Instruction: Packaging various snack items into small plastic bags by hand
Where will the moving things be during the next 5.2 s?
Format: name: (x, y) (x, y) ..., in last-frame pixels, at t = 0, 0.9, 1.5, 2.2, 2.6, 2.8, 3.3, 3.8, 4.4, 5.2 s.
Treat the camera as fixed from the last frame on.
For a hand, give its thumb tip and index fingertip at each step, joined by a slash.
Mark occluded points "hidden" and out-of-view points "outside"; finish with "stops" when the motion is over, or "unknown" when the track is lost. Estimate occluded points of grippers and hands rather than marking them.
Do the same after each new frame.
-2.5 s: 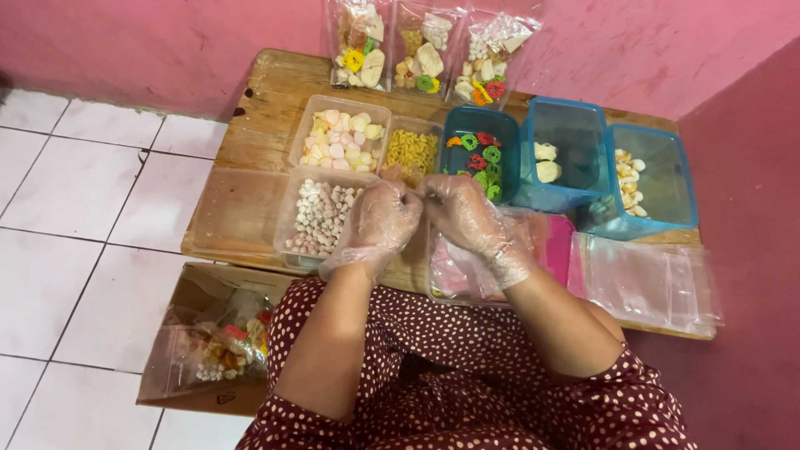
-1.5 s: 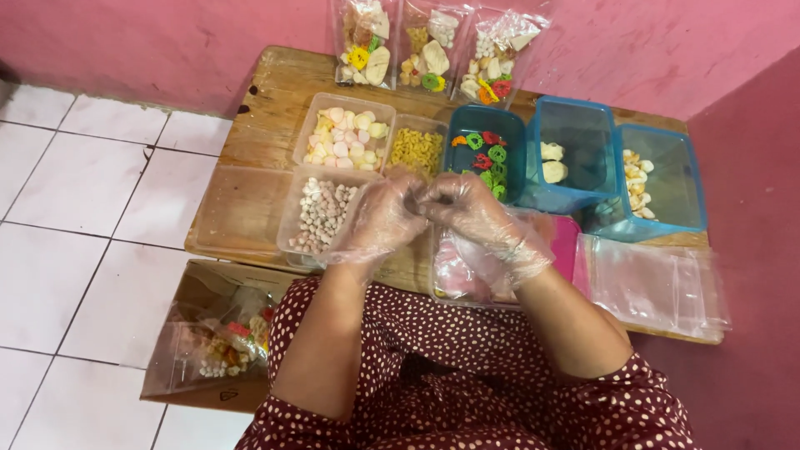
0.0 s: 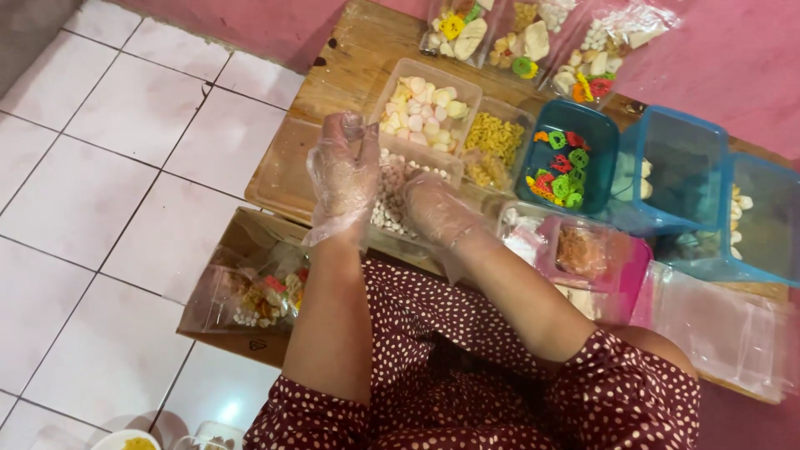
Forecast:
small clear plastic bag: (356, 129) (381, 154) (401, 159) (401, 164) (399, 164) (398, 164) (398, 163) (417, 170) (416, 169) (411, 168)
left hand: (373, 128)/(358, 123) (391, 162)/(385, 152) (405, 174)/(402, 168) (413, 172)/(406, 161) (419, 171)/(414, 158) (415, 169)/(410, 153) (416, 180)/(411, 150) (419, 165)/(419, 155) (407, 139)/(398, 130) (413, 179)/(415, 157)
right hand: (411, 211)/(413, 216) (399, 201)/(403, 200) (410, 161)/(412, 147) (398, 164)/(394, 160) (398, 159)/(392, 155) (392, 159)/(394, 158) (393, 174)/(389, 170) (415, 165)/(416, 154) (422, 172)/(423, 167) (403, 177)/(409, 167)

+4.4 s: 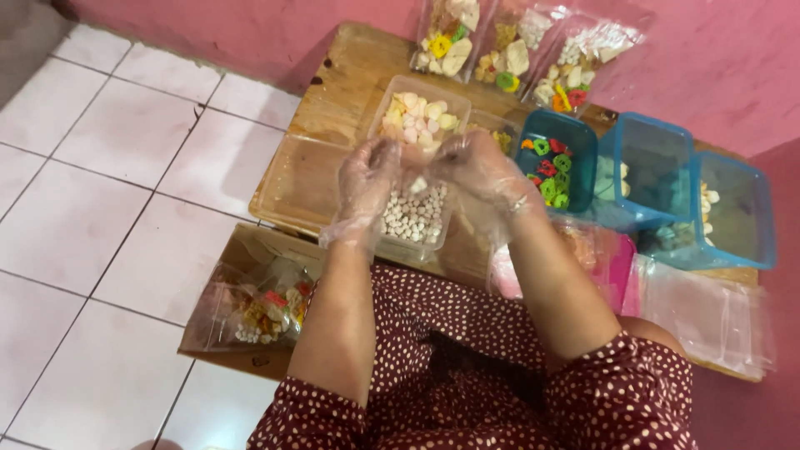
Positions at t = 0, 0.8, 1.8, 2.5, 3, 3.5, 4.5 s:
small clear plastic bag: (416, 172) (409, 173) (389, 165) (402, 162) (405, 168) stops
left hand: (407, 145)/(397, 138) (411, 185)/(412, 164) (399, 166)/(384, 160) (400, 167)/(397, 162) (424, 179)/(407, 162) stops
right hand: (422, 175)/(423, 171) (403, 182)/(408, 173) (407, 195)/(408, 202) (420, 164)/(416, 152) (413, 160)/(400, 148) (408, 171)/(397, 162) (411, 167)/(405, 161)

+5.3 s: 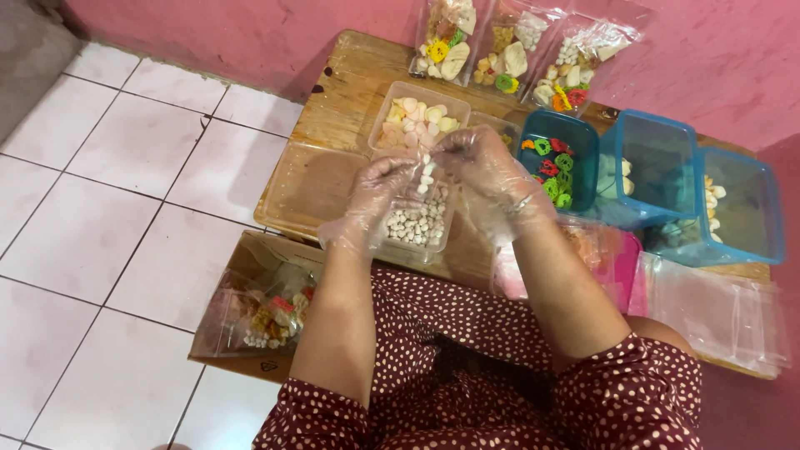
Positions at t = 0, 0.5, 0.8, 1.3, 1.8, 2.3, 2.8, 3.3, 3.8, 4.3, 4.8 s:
small clear plastic bag: (425, 174) (408, 189) (416, 184) (416, 175) (419, 179) (417, 184) (420, 188) (425, 185) stops
left hand: (416, 170)/(414, 161) (420, 162)/(416, 165) (423, 168)/(413, 152) (426, 179)/(419, 155) (420, 168)/(419, 158) (418, 164)/(417, 159) (428, 167)/(425, 166) (428, 166)/(424, 165) (436, 176)/(427, 166) (430, 168)/(430, 163) (436, 176)/(428, 166)
right hand: (431, 161)/(428, 157) (416, 191)/(408, 180) (425, 183)/(420, 173) (425, 178)/(419, 168) (428, 179)/(420, 167) (417, 185)/(411, 167) (421, 192)/(412, 178) (438, 186)/(434, 177) (443, 184)/(440, 181) (441, 182)/(440, 175) (451, 180)/(448, 176)

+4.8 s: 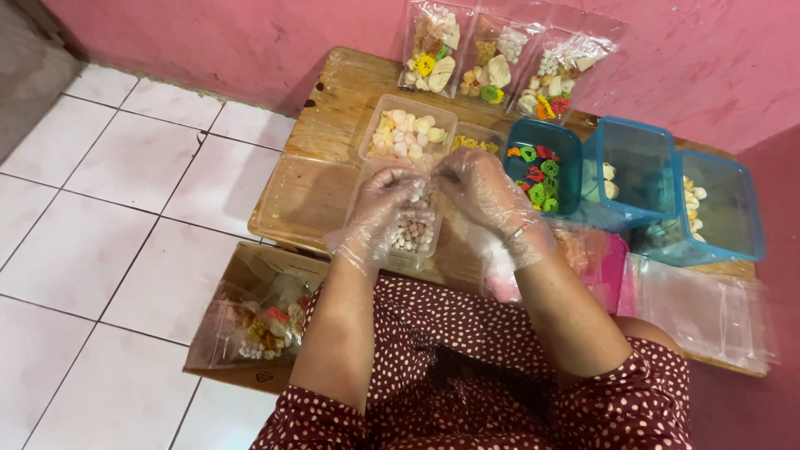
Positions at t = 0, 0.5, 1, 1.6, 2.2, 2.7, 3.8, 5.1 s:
small clear plastic bag: (419, 191) (415, 187) (414, 191) (407, 192) (402, 190) (405, 186) (362, 175) (368, 177)
left hand: (424, 182)/(417, 173) (408, 172)/(406, 171) (422, 184)/(416, 172) (413, 175)/(409, 169) (407, 168)/(404, 167) (424, 206)/(399, 147) (379, 172)/(361, 163) (383, 175)/(370, 169)
right hand: (439, 185)/(436, 182) (432, 185)/(429, 181) (421, 193)/(415, 185) (413, 195)/(409, 182) (406, 193)/(403, 179) (410, 187)/(412, 183) (373, 234)/(381, 220) (380, 228)/(391, 224)

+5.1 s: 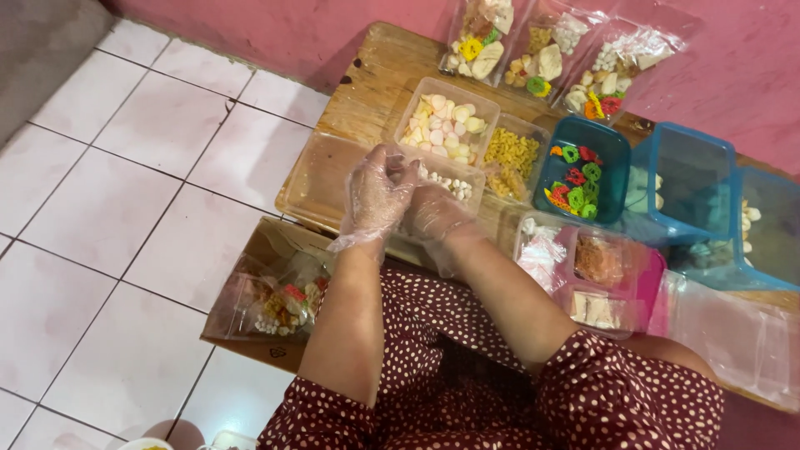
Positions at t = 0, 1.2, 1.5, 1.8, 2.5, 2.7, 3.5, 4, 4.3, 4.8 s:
small clear plastic bag: (400, 166) (424, 175) (421, 175) (421, 176) (405, 167) (401, 168) (395, 168) (427, 177) stops
left hand: (416, 166)/(403, 158) (434, 188)/(432, 177) (437, 191)/(433, 176) (447, 195)/(442, 170) (419, 170)/(413, 160) (416, 165)/(407, 153) (413, 163)/(401, 153) (442, 189)/(442, 179) (433, 190)/(439, 181) (453, 193)/(444, 167)
right hand: (406, 219)/(417, 216) (432, 176)/(420, 164) (431, 173)/(417, 160) (426, 174)/(414, 167) (412, 208)/(416, 204) (392, 220)/(400, 221) (402, 191)/(402, 191) (429, 163)/(425, 152) (424, 171)/(415, 163) (430, 169)/(416, 168)

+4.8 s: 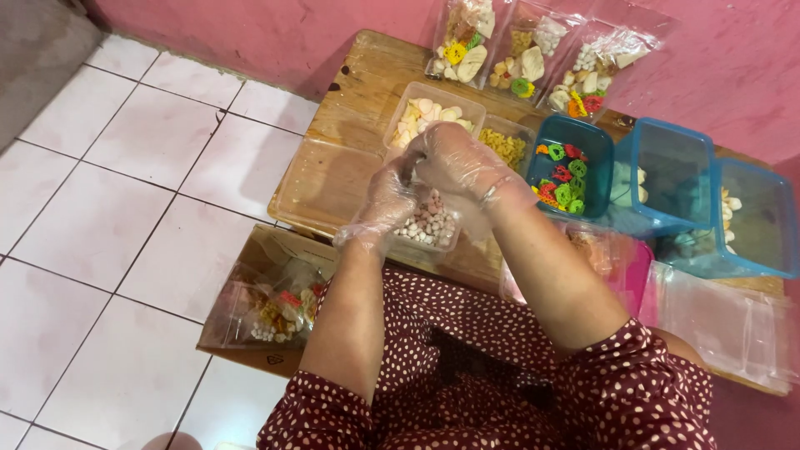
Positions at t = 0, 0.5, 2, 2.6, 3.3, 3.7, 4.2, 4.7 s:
small clear plastic bag: (411, 179) (410, 175) (429, 182) (431, 189) (429, 192) (430, 190) (435, 195) (439, 191)
left hand: (441, 192)/(432, 167) (431, 192)/(429, 174) (431, 168)/(426, 152) (433, 169)/(430, 155) (440, 165)/(433, 153) (442, 166)/(433, 158) (449, 171)/(442, 159) (451, 183)/(442, 171)
right hand: (418, 170)/(404, 168) (418, 173)/(413, 167) (444, 166)/(443, 160) (444, 176)/(442, 164) (450, 172)/(445, 167) (441, 184)/(438, 174) (442, 185)/(442, 171) (457, 181)/(453, 176)

